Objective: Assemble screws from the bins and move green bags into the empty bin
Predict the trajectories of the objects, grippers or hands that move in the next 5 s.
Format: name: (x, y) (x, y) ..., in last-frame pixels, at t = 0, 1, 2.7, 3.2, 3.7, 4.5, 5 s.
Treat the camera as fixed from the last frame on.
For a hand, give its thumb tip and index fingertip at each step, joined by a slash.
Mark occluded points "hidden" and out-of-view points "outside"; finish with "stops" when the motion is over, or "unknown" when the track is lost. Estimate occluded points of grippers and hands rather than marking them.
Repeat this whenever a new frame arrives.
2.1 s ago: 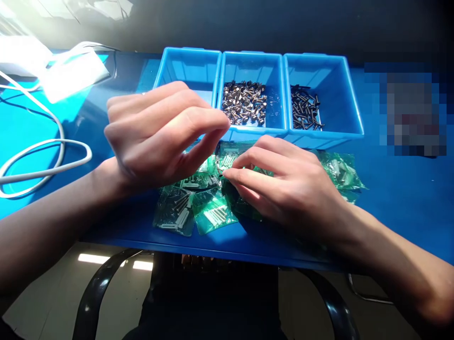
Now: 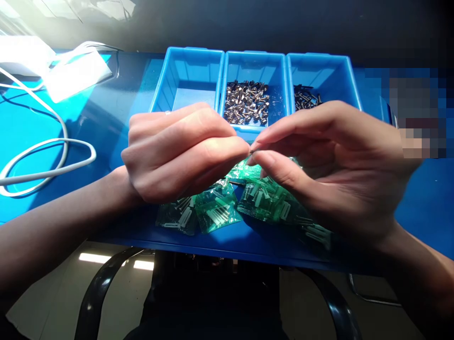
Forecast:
right hand: (260, 163)/(262, 143) (258, 169)/(264, 130) (242, 189)/(218, 179) (240, 191)/(230, 185) unknown

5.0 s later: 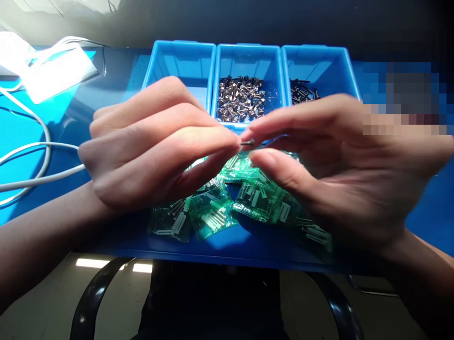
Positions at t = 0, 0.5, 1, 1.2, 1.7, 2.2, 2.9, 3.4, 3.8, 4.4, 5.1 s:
dark threaded screw: (247, 143) (249, 144) (247, 138) (246, 138) (297, 95) hidden hidden hidden hidden hidden hidden
left hand: (231, 174)/(240, 145) (225, 173)/(237, 143) (225, 161)/(240, 130) (229, 158)/(238, 128) (211, 129)/(218, 113) (203, 113)/(213, 98) (202, 126)/(212, 107) (202, 127)/(214, 108) (204, 126)/(215, 108) (206, 128)/(216, 107) (207, 128)/(216, 107)
right hand: (259, 159)/(258, 137) (263, 154)/(266, 139) (262, 156)/(264, 131) (262, 154)/(265, 131) (319, 99)/(309, 88) (232, 193)/(212, 167) (230, 182)/(211, 159) (230, 183)/(211, 166) (234, 182)/(218, 170) (231, 184)/(214, 169) (233, 187)/(214, 160)

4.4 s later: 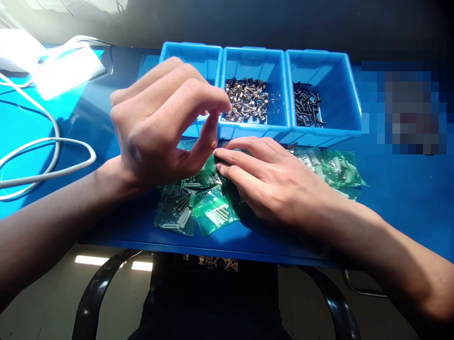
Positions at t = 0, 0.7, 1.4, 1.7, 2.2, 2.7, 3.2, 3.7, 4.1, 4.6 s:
dark threaded screw: hidden (220, 147) (241, 146) (251, 146) (251, 147) (248, 145) (252, 144) (319, 75) hidden hidden
left hand: (215, 127)/(226, 107) (216, 127)/(225, 107) (238, 157)/(257, 138) (230, 162)/(249, 136) (233, 161)/(248, 138) (235, 158)/(239, 131) (241, 155)/(242, 135) (226, 137)/(218, 136) (218, 129)/(227, 114) (219, 131)/(229, 118)
right hand: (236, 181)/(219, 167) (238, 183)/(220, 157) (270, 169)/(249, 152) (266, 151)/(253, 149) (262, 162)/(257, 138) (267, 159)/(264, 142) (272, 156)/(258, 143) (340, 99)/(324, 80) (348, 125)/(337, 98) (325, 145)/(302, 150)

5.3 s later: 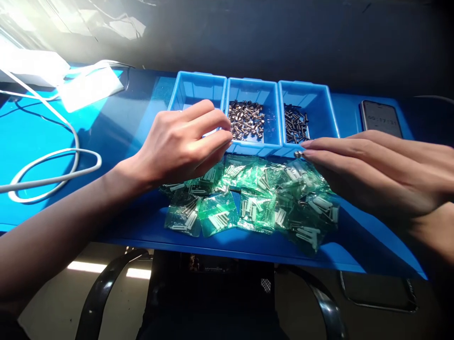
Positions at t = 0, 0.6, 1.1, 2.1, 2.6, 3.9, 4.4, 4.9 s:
short shiny metal fastener: (299, 154) hidden hidden (245, 154) (246, 161) hidden hidden hidden
left hand: (222, 147)/(228, 138) (224, 149)/(230, 138) (224, 148)/(231, 138) (238, 162)/(243, 147) (242, 171)/(246, 153) (218, 128)/(224, 116) (201, 112)/(212, 107) (237, 162)/(248, 146)
right hand: (311, 164)/(299, 159) (307, 195)/(292, 182) unknown

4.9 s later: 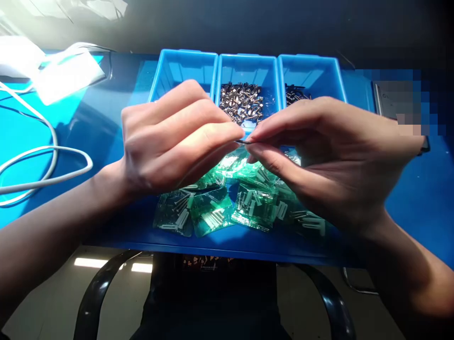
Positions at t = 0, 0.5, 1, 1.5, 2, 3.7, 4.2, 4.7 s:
long dark screw: (242, 142) (245, 129) (244, 144) (248, 138) (253, 137) hidden hidden hidden
left hand: (230, 151)/(241, 129) (222, 147)/(240, 120) (226, 154)/(237, 135) (234, 154)/(242, 135) (222, 168)/(245, 132) (214, 134)/(224, 118) (213, 118)/(224, 98) (209, 121)/(222, 95)
right hand: (258, 162)/(257, 131) (299, 120)/(282, 109) (253, 165)/(254, 134) (252, 164)/(256, 131) (260, 154)/(264, 128) unknown

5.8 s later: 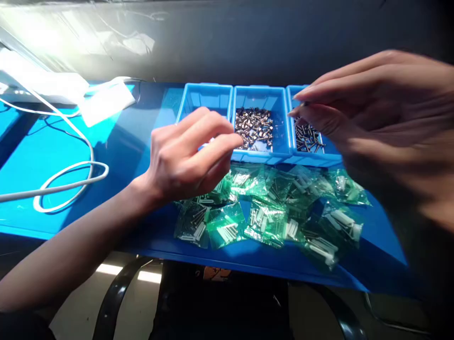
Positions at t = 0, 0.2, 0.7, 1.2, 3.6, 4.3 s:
small shiny metal fastener: hidden hidden (281, 143) (263, 171) hidden hidden
green bag of screws and wall plugs: (349, 187) hidden hidden hidden (303, 157) (298, 166)
left hand: (228, 152)/(240, 144) (229, 158)/(244, 145) (226, 163)/(246, 149) (252, 178)/(266, 170) (268, 161)/(289, 125) (264, 180)/(289, 162)

